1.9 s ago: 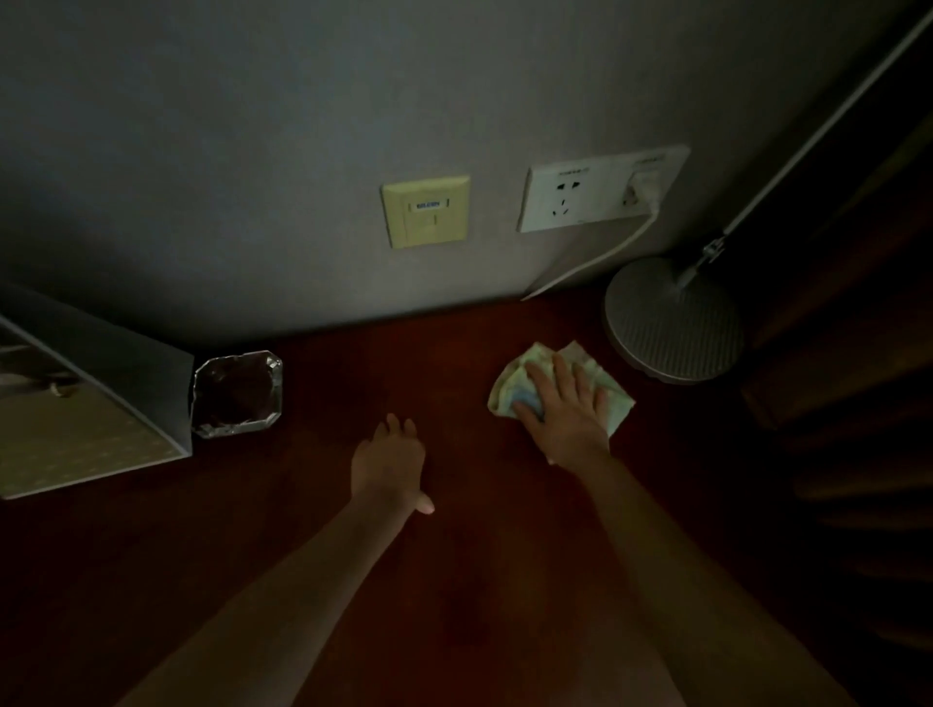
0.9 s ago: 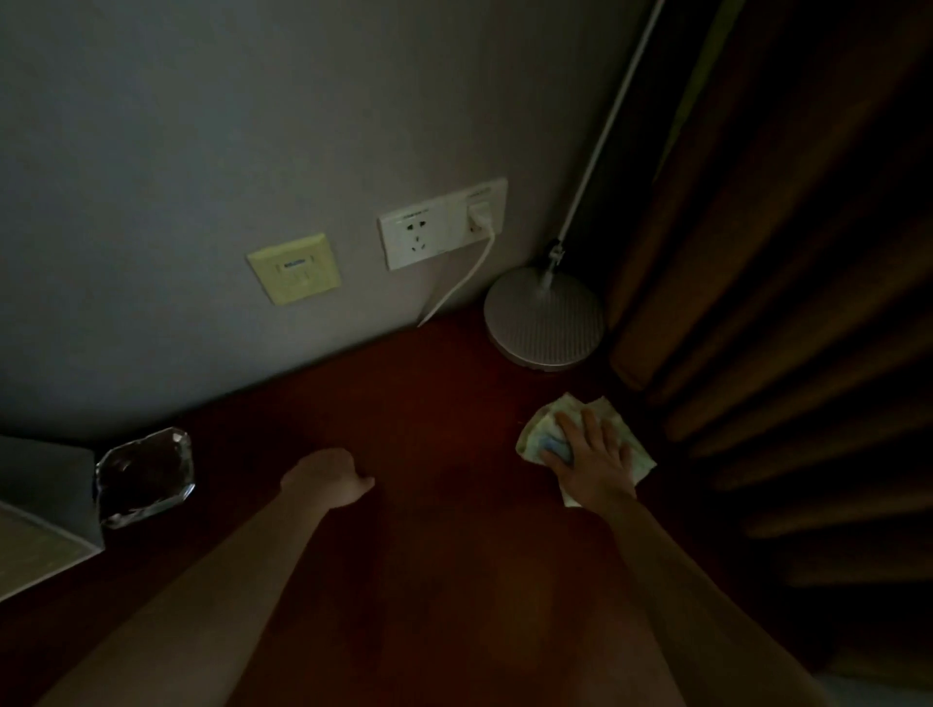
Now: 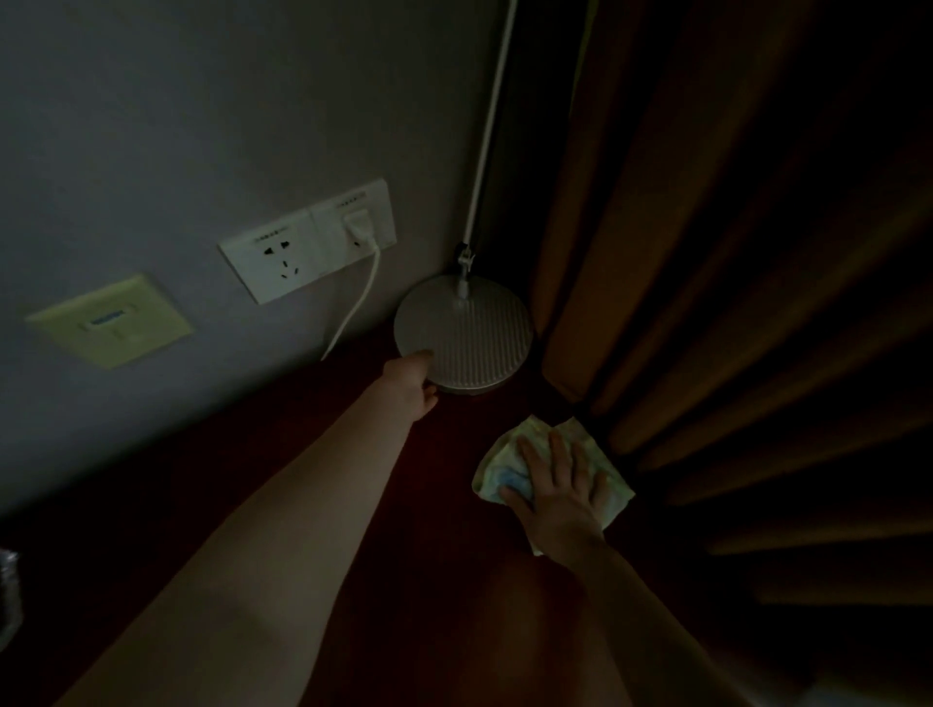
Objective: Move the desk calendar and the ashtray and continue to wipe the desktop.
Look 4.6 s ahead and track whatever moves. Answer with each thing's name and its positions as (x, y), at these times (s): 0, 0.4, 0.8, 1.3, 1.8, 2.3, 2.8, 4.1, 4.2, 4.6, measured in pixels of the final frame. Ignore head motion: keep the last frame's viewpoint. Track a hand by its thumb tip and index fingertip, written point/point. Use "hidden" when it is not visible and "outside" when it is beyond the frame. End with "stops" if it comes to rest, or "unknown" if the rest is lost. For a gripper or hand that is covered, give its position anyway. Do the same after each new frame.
light green cleaning cloth: (553, 474) (550, 473) (513, 449) (520, 430) (397, 400) (431, 421) (593, 460) (475, 693) outside outside
left hand: (439, 354)/(423, 359) (429, 362)/(416, 368) (420, 375)/(420, 372) (386, 419)/(373, 379) (275, 438)/(285, 395) (279, 460)/(298, 398) (369, 537)/(389, 471) outside outside outside
right hand: (498, 488)/(523, 433) (499, 490)/(523, 433) (465, 458)/(482, 413) (481, 438)/(496, 394) (357, 404)/(377, 368) (393, 440)/(404, 398) (565, 462)/(587, 425) outside/(441, 643) outside/(402, 677) outside

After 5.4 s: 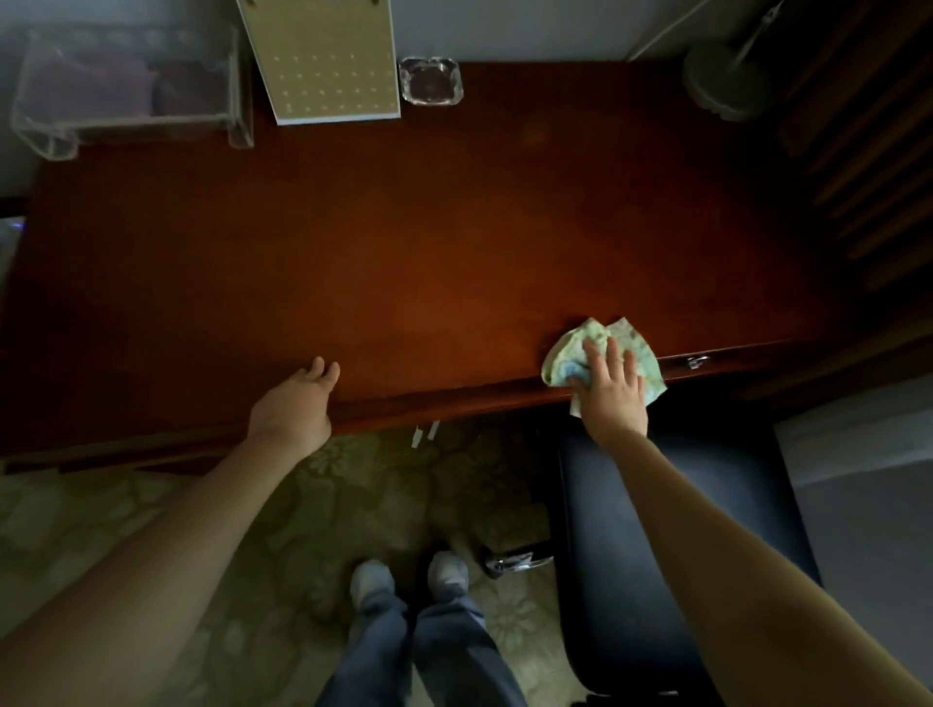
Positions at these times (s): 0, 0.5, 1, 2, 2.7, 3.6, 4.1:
light green cleaning cloth: (604, 363) (467, 382) (447, 382) (307, 398) (166, 420) (96, 429) (170, 442)
left hand: (314, 403)/(335, 349) (320, 414)/(340, 343) (248, 400)/(260, 361) (80, 372)/(70, 332) (44, 382)/(58, 349) outside/(32, 385) (38, 421)/(44, 394)
right hand: (573, 377)/(590, 339) (451, 405)/(441, 352) (420, 403)/(427, 348) (276, 407)/(305, 384) (147, 439)/(124, 411) (93, 451)/(38, 437) (176, 458)/(131, 445)

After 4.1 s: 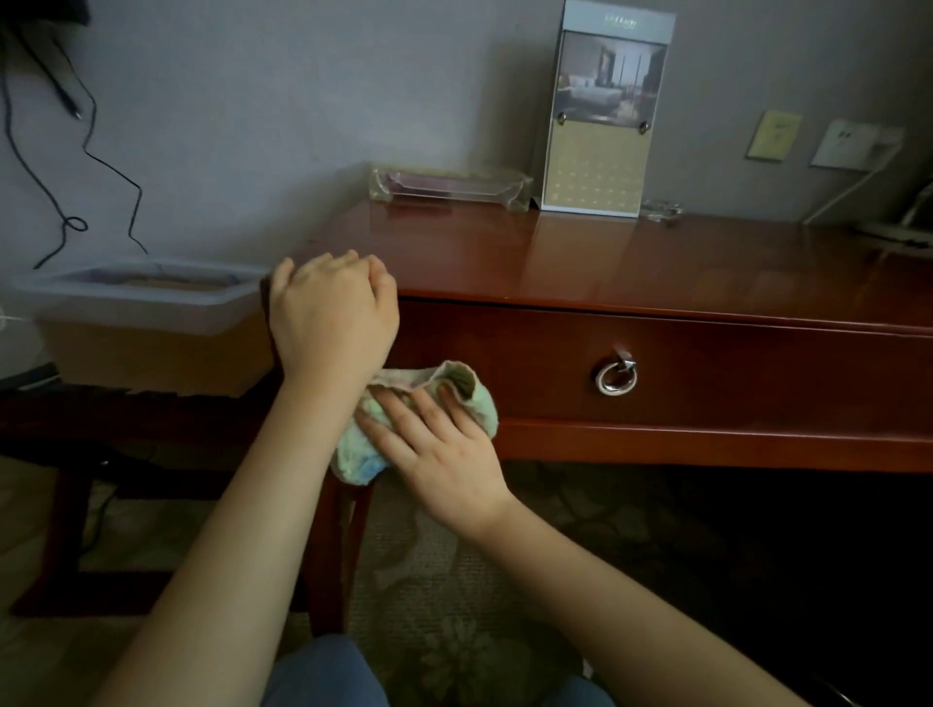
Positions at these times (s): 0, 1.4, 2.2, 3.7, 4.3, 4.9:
light green cleaning cloth: (415, 417) (760, 451) (729, 351) outside (887, 365) (855, 405)
left hand: (367, 263)/(358, 270) (591, 274)/(569, 283) (691, 255)/(654, 295) (686, 282)/(672, 293) (737, 275)/(710, 309) (766, 281)/(739, 300)
right hand: (404, 453)/(375, 401) (730, 471)/(755, 430) (683, 359)/(695, 308) outside (841, 363)/(901, 332) (835, 375)/(909, 382)

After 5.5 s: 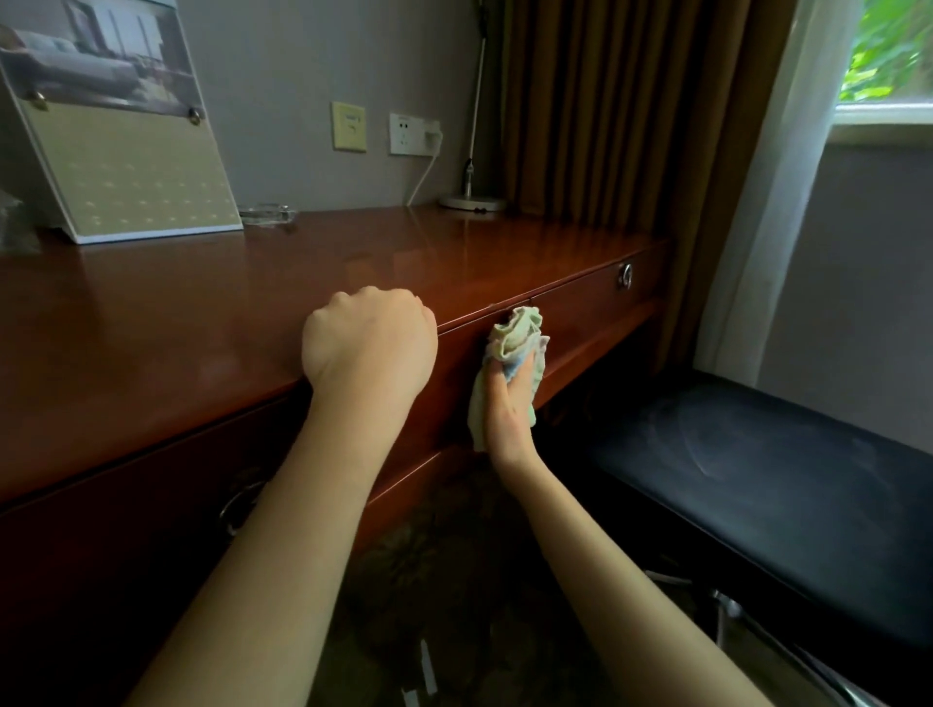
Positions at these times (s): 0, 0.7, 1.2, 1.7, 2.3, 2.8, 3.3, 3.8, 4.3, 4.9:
light green cleaning cloth: (510, 372) (610, 283) (582, 306) (626, 277) (651, 271) (667, 258) (629, 294) (642, 294) (581, 340) (535, 392)
left hand: (407, 287)/(394, 311) (579, 270)/(555, 249) (596, 253)/(552, 251) (611, 250)/(579, 244) (638, 257)/(614, 237) (638, 255)/(614, 237) (636, 247)/(612, 238) (598, 247)/(569, 259) (580, 251)/(570, 264) (599, 240)/(586, 230)
right hand: (494, 356)/(526, 324) (597, 284)/(606, 261) (562, 321)/(570, 279) (616, 284)/(624, 257) (651, 265)/(657, 261) (667, 250)/(669, 249) (623, 294)/(629, 282) (641, 288)/(654, 289) (576, 339)/(599, 334) (508, 423)/(519, 370)

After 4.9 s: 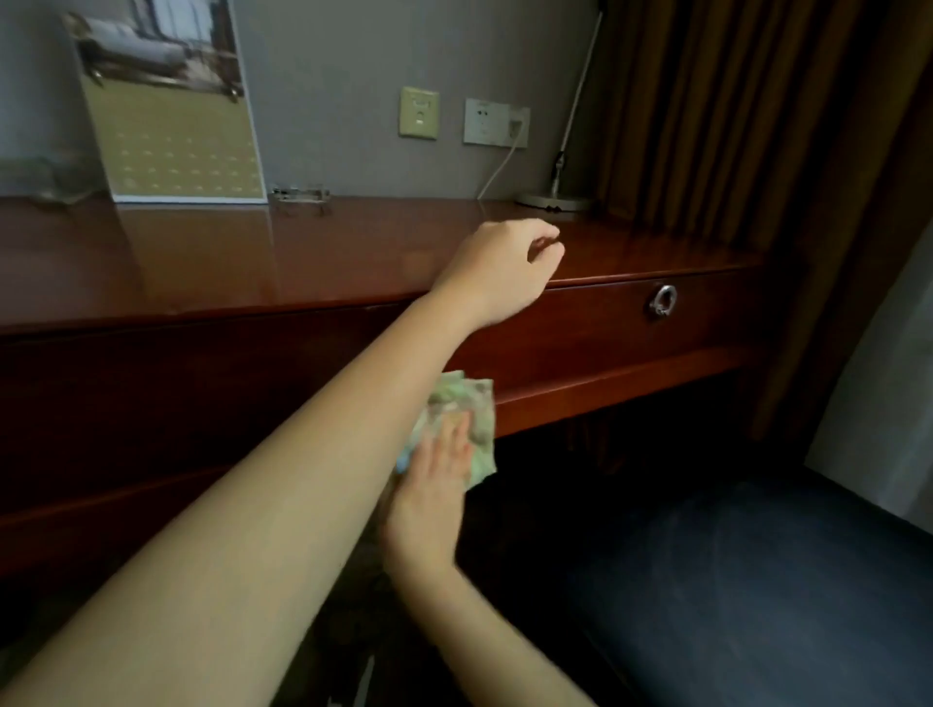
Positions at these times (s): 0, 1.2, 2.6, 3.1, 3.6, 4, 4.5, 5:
light green cleaning cloth: (452, 427) outside outside outside outside outside outside outside
left hand: (560, 240)/(561, 227) outside outside outside outside outside outside outside
right hand: (398, 457)/(438, 396) outside outside outside outside outside outside outside

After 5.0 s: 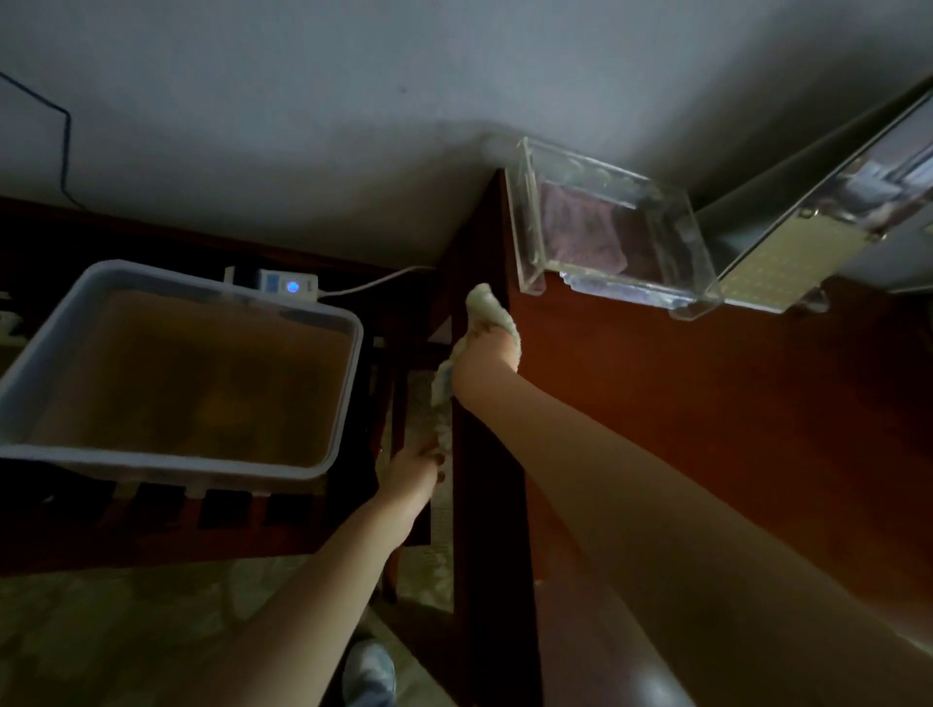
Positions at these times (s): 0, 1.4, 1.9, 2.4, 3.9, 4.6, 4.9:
light green cleaning cloth: (478, 332) hidden (544, 519) (557, 650) (830, 640) (756, 656) (759, 662)
left hand: (432, 449)/(441, 437) (390, 582)/(398, 561) (384, 610)/(399, 584) (491, 591)/(489, 581) (542, 638)/(499, 594) (563, 643)/(520, 569) (669, 643)/(620, 544)

